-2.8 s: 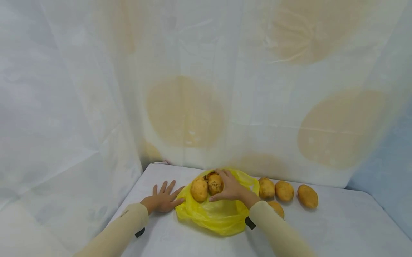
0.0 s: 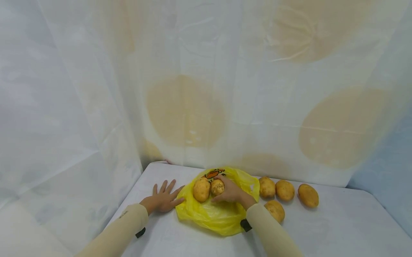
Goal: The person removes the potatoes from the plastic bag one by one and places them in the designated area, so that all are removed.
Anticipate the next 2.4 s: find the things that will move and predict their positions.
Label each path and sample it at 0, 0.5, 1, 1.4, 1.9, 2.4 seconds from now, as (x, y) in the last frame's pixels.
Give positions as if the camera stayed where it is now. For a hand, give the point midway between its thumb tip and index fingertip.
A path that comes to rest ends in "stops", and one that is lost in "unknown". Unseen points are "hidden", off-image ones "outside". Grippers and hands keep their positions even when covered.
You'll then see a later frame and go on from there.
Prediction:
dark-speckled potato: (218, 187) (222, 184) (219, 180) (218, 181) (221, 182) (234, 180)
right hand: (213, 189) (216, 184) (215, 180) (213, 181) (215, 184) (228, 182)

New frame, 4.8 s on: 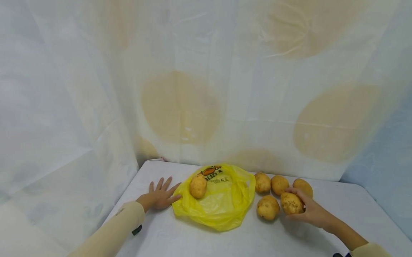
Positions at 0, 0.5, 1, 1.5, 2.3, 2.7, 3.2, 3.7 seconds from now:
dark-speckled potato: (292, 204) (290, 213) stops
right hand: (287, 201) (286, 210) (284, 209) (285, 207) (303, 185) (310, 186) (303, 178) (273, 167)

